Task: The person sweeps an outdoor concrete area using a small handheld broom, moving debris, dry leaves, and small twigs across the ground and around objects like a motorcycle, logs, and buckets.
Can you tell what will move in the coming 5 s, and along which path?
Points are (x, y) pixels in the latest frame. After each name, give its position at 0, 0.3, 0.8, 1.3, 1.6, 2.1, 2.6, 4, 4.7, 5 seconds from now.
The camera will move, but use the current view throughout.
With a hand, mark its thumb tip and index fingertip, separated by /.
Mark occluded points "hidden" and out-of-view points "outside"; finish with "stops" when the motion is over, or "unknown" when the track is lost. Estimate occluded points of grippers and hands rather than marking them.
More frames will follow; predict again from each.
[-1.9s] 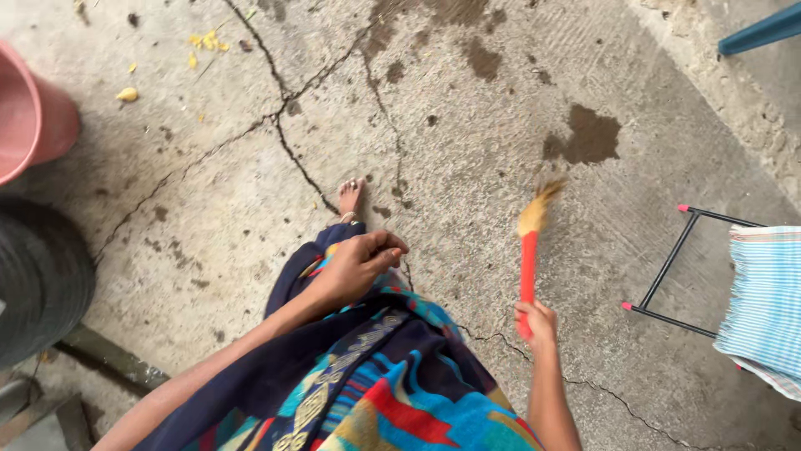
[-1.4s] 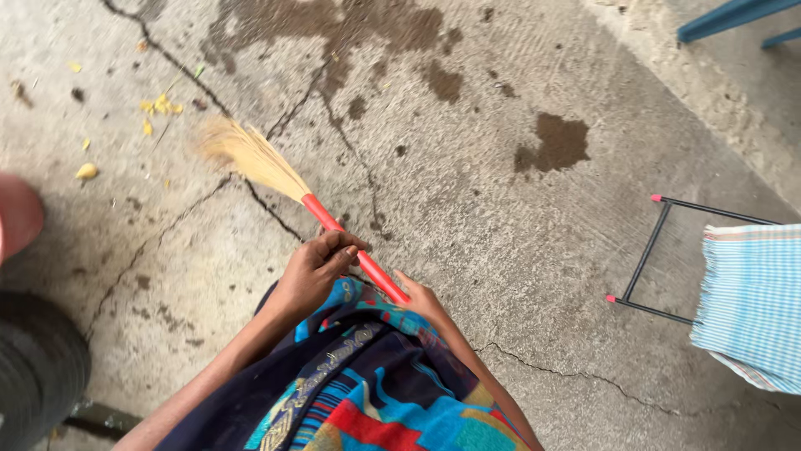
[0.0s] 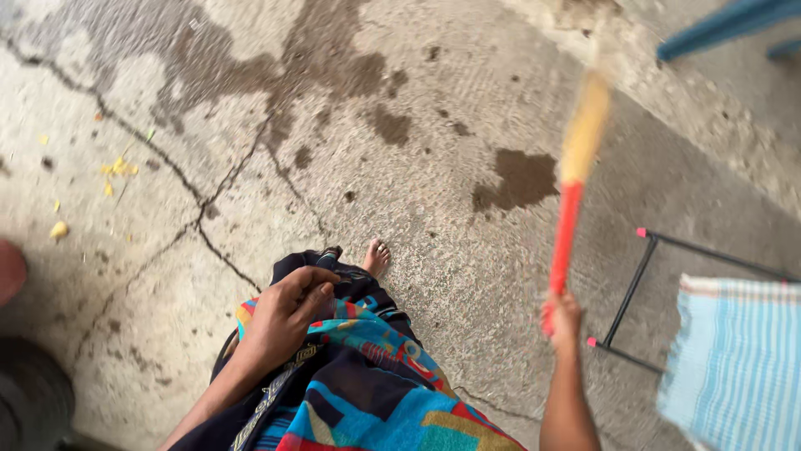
grass broom with red handle: (571, 194) (505, 151) (241, 182) (261, 190) (48, 207) (102, 212) outside (39, 236) outside (19, 214)
left hand: (326, 286)/(331, 281) (304, 299)/(312, 294) (247, 309)/(257, 303) (92, 292)/(108, 282) (5, 298)/(23, 289) outside outside outside outside outside
right hand: (550, 283)/(550, 281) (495, 212)/(499, 207) (356, 265)/(351, 234) (310, 256)/(312, 250) (184, 243)/(179, 227) (188, 237)/(191, 230) (185, 80)/(179, 50) (97, 116)/(80, 126) outside (57, 118)/(44, 121)

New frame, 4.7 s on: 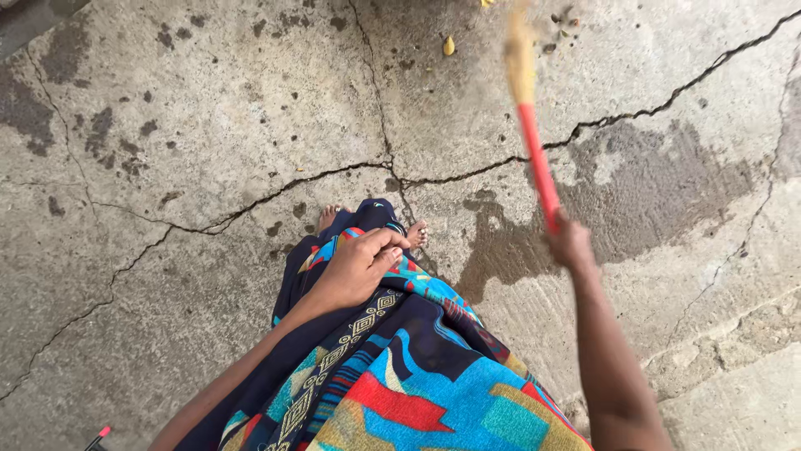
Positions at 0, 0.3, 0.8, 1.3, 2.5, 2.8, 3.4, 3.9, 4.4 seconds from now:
grass broom with red handle: (527, 118) (434, 151) (473, 91) (442, 63) (528, 13) outside (632, 44) (550, 62) (608, 39)
left hand: (397, 253)/(402, 248) (398, 250)/(403, 244) (396, 221)/(401, 217) (377, 74)/(382, 75) (452, 17)/(457, 21) outside/(499, 4) (528, 1)/(530, 6) outside/(546, 0) (569, 1)/(570, 7)
right hand: (546, 238)/(557, 214) (476, 248)/(484, 223) (500, 212)/(512, 186) (464, 159)/(472, 143) (548, 101)/(552, 93) (615, 68)/(625, 53) (650, 128)/(651, 123) (594, 156)/(597, 143) (640, 166)/(657, 140)

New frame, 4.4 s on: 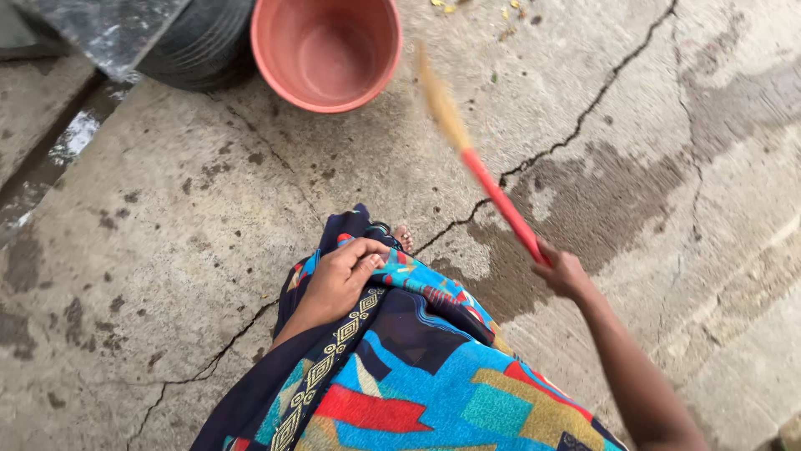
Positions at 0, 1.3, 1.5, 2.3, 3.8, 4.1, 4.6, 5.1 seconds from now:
grass broom with red handle: (471, 158) (531, 43) (599, 37) outside outside outside outside outside
left hand: (377, 258)/(384, 253) (474, 95)/(478, 98) (492, 19)/(498, 24) outside outside outside outside outside
right hand: (534, 266)/(542, 235) (519, 158)/(523, 150) (557, 165)/(567, 156) (654, 67)/(654, 59) (761, 0)/(760, 4) outside outside outside

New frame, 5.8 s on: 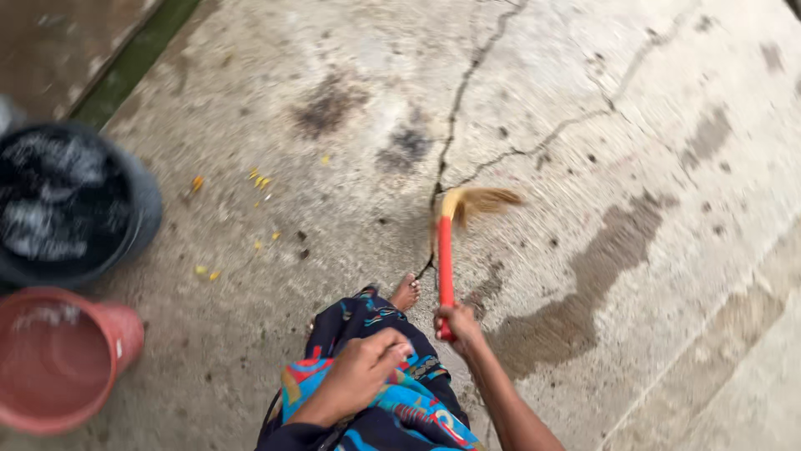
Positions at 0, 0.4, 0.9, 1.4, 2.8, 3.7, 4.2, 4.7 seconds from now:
grass broom with red handle: (444, 225) (263, 244) (310, 259) (238, 272) (268, 223) (437, 149) (299, 196) (350, 38)
left hand: (401, 347)/(399, 350) (313, 410)/(319, 406) (241, 450)/(251, 447) (266, 428)/(273, 424) (306, 373)/(311, 371) (296, 360)/(305, 353) (253, 288)/(264, 287) (80, 146)/(94, 153)
right hand: (438, 311)/(440, 309) (386, 359)/(382, 344) (391, 307)/(393, 294) (350, 338)/(351, 319) (344, 267)/(342, 256) (501, 204)/(501, 195) (396, 246)/(394, 232) (387, 149)/(399, 145)

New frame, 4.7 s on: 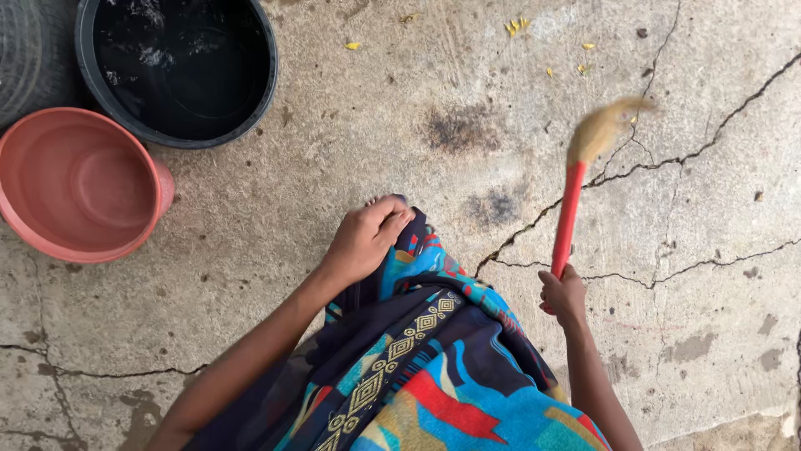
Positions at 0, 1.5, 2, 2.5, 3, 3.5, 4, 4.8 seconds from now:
grass broom with red handle: (574, 174) (520, 112) (671, 55) (664, 141) (547, 75) (738, 20) outside outside
left hand: (408, 215)/(405, 217) (624, 90)/(615, 99) (625, 120)/(614, 124) (638, 128)/(626, 132) (688, 89)/(673, 95) outside outside outside
right hand: (540, 275)/(548, 275) (563, 197)/(564, 180) (640, 178)/(654, 163) (659, 224)/(664, 220) (595, 185)/(601, 166) (694, 124)/(704, 114) (656, 75)/(649, 59) (776, 41)/(773, 41)

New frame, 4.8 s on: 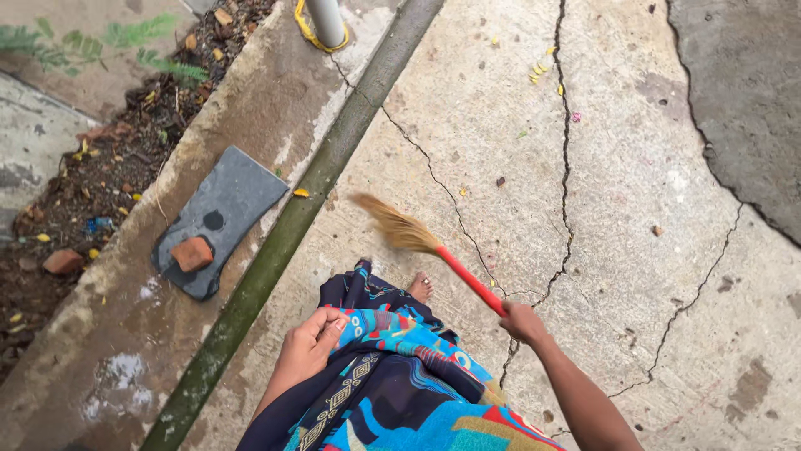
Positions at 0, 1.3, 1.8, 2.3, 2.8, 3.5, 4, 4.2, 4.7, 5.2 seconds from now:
grass broom with red handle: (442, 252) (490, 196) outside (556, 308) outside (699, 357) outside (754, 403) outside outside
left hand: (343, 323)/(345, 322) (383, 233)/(377, 237) (450, 275)/(440, 275) (539, 384)/(530, 377) (578, 393)/(567, 382) outside/(784, 389) outside outside outside outside
right hand: (499, 317)/(500, 305) (422, 318)/(453, 309) outside (485, 419)/(512, 413) outside outside outside outside outside outside

